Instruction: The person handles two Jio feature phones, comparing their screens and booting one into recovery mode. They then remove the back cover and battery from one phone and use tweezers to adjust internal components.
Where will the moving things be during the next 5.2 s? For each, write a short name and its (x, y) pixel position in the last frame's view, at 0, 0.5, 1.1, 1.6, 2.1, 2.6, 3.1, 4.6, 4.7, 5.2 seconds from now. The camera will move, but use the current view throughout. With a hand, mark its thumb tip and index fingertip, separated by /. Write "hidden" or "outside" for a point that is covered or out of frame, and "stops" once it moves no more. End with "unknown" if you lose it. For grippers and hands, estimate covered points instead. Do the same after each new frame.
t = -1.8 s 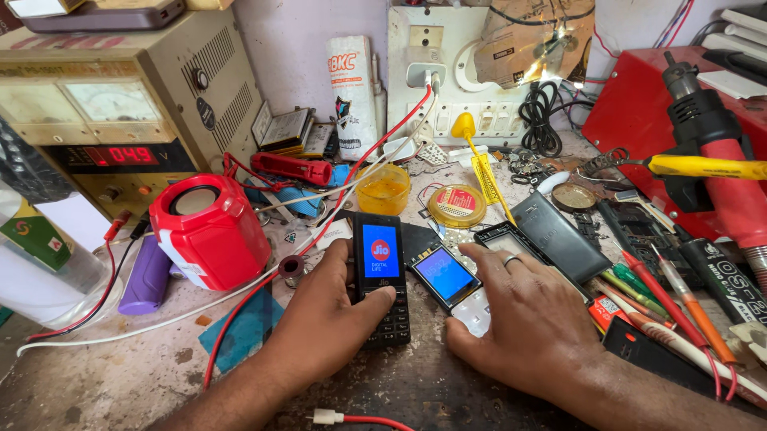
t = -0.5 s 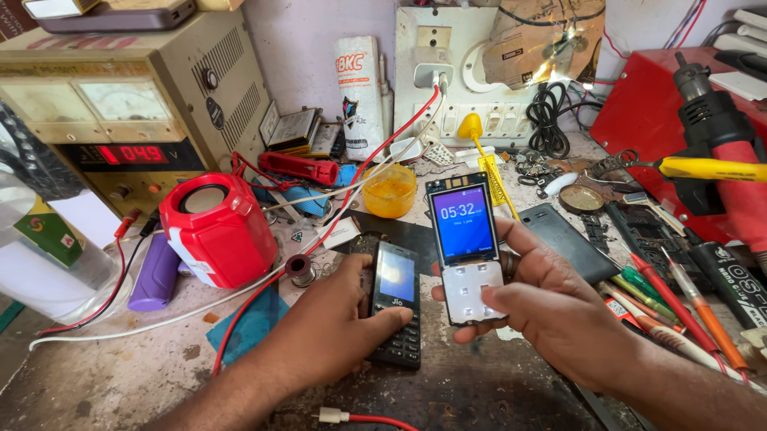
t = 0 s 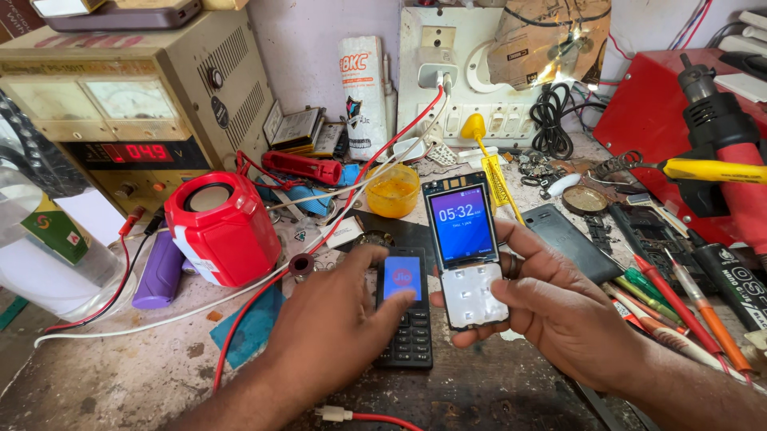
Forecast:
opened phone with bare white keypad: (466, 251) (451, 263) (450, 263) (417, 297) (433, 326) (428, 318) (429, 323) (451, 244) stops
left hand: (402, 304)/(376, 262) (435, 314)/(430, 239) (433, 306)/(411, 215) (440, 316)/(443, 252) (420, 308)/(460, 286) (397, 281)/(462, 289) (383, 268)/(463, 288) (434, 328)/(420, 217) (432, 327)/(418, 217) (436, 334)/(424, 216)
right hand: (497, 278)/(463, 223) (484, 294)/(447, 240) (485, 300)/(451, 237) (441, 392)/(437, 269) (445, 416)/(458, 289) (458, 380)/(495, 316) (445, 364)/(458, 289) (487, 282)/(464, 264) (487, 283)/(466, 270) (485, 286)/(470, 275)

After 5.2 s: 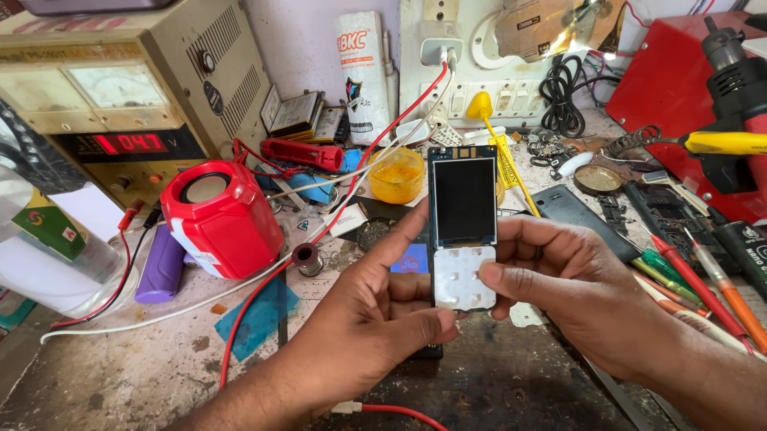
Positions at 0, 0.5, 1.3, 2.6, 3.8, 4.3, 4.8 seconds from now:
opened phone with bare white keypad: (464, 230) (458, 235) (462, 239) (462, 247) (460, 247) stops
left hand: (445, 322)/(430, 201) (447, 321)/(470, 270) (445, 320)/(468, 277) (448, 328)/(468, 291) (446, 327)/(468, 286) (445, 322)/(462, 274) (447, 325)/(464, 265)
right hand: (494, 272)/(479, 261) (486, 283)/(476, 270) (485, 284)/(484, 282) (483, 288)/(489, 296) (482, 287)/(481, 292) (481, 288)/(462, 272) (486, 277)/(456, 263)

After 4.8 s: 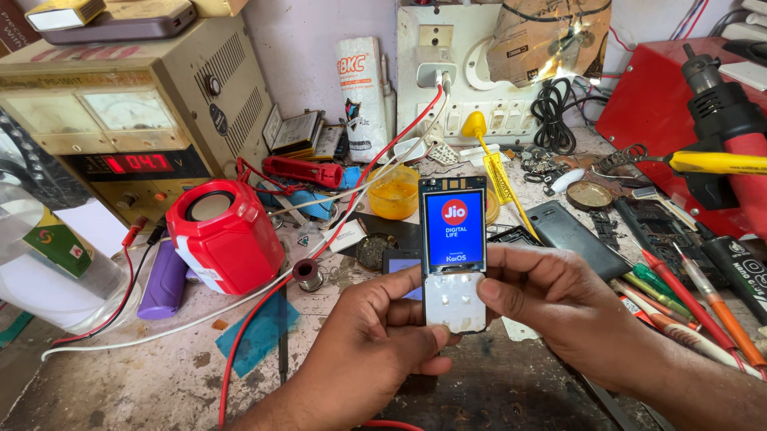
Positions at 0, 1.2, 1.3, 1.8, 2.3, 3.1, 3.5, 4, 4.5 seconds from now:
left hand: (445, 338)/(461, 279) (447, 342)/(430, 253) (447, 342)/(429, 251) (447, 343)/(430, 251) (445, 343)/(424, 251) (445, 342)/(420, 250) (445, 342)/(417, 249) (458, 354)/(470, 275) (458, 352)/(466, 268)
right hand: (483, 291)/(453, 277) (475, 305)/(461, 236) (473, 305)/(459, 234) (476, 306)/(460, 238) (479, 307)/(466, 237) (479, 306)/(462, 241) (476, 304)/(459, 241) stops

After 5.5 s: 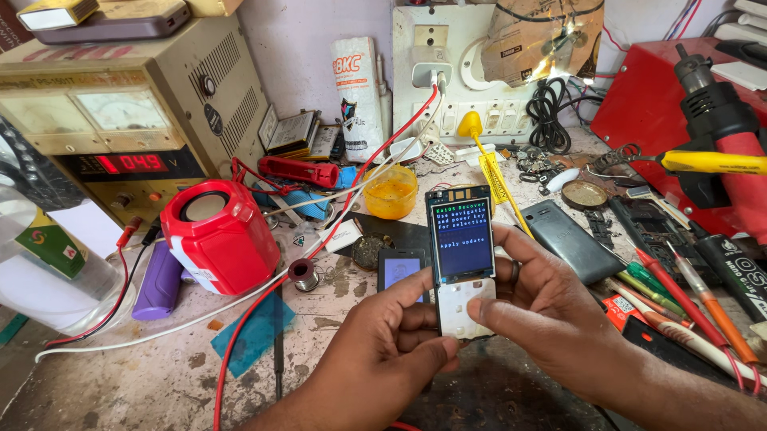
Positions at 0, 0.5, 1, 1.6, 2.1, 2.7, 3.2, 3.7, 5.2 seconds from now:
right hand: (471, 305)/(452, 240) (471, 305)/(456, 237) (482, 305)/(454, 236) (486, 297)/(456, 240) (486, 298)/(454, 241) (477, 305)/(456, 243) (467, 306)/(449, 245) (468, 300)/(447, 250) (478, 302)/(454, 246)

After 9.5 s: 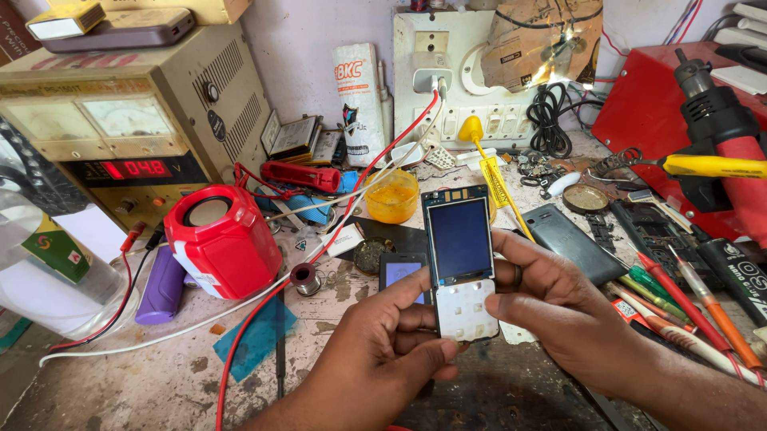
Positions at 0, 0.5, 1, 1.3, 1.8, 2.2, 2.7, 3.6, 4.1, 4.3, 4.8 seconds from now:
black Jio feature phone: (406, 304) (406, 304) (406, 304) (406, 304) (406, 304) (406, 304) (408, 313) (366, 268) (365, 247) (368, 241) (397, 258)
opened phone with bare white keypad: (460, 265) (460, 265) (459, 264) (459, 265) (459, 264) (479, 243) (470, 249) (481, 251) (486, 256) (490, 253) (486, 260)
left hand: (450, 353)/(462, 271) (451, 352)/(462, 271) (451, 352)/(461, 271) (453, 353)/(462, 271) (449, 352)/(458, 269) (424, 309)/(396, 239) (455, 337)/(364, 248) (403, 278)/(360, 225) (390, 273)/(361, 215) (391, 273)/(362, 206) (418, 292)/(408, 229)
right hand: (487, 303)/(454, 248) (485, 303)/(454, 243) (487, 307)/(454, 242) (487, 305)/(454, 243) (485, 302)/(454, 245) (501, 274)/(472, 226) (492, 272)/(468, 219) (464, 296)/(478, 223) (473, 304)/(491, 227) (467, 296)/(483, 228) (466, 306)/(487, 231)

